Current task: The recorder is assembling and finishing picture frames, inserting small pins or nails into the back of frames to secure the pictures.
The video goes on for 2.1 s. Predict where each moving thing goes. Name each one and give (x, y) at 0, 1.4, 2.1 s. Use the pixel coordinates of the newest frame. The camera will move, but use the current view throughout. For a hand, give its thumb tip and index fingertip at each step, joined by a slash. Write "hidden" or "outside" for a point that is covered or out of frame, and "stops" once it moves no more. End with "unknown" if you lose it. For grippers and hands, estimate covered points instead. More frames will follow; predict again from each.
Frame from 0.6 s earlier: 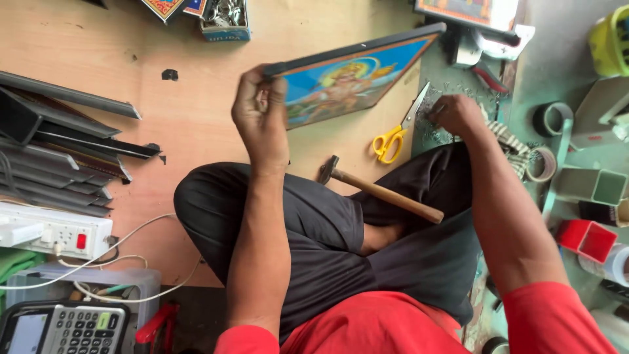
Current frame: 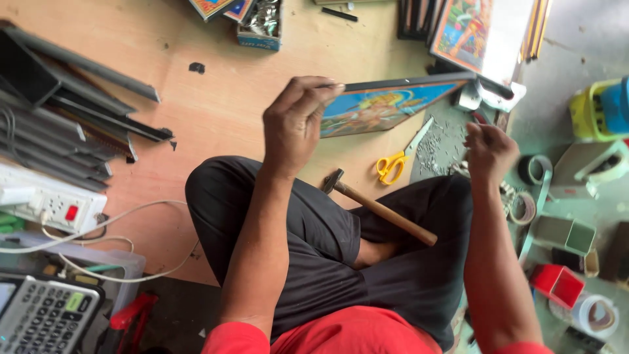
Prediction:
black-framed blue deity picture: (381, 103) (394, 91) (400, 106)
wooden-handled hammer: (374, 206) (374, 206) (466, 147)
left hand: (331, 93)/(339, 81) (345, 91)/(343, 91) (345, 95)/(344, 94)
right hand: (472, 125)/(471, 124) (356, 107)/(347, 95) (455, 182)/(446, 173)

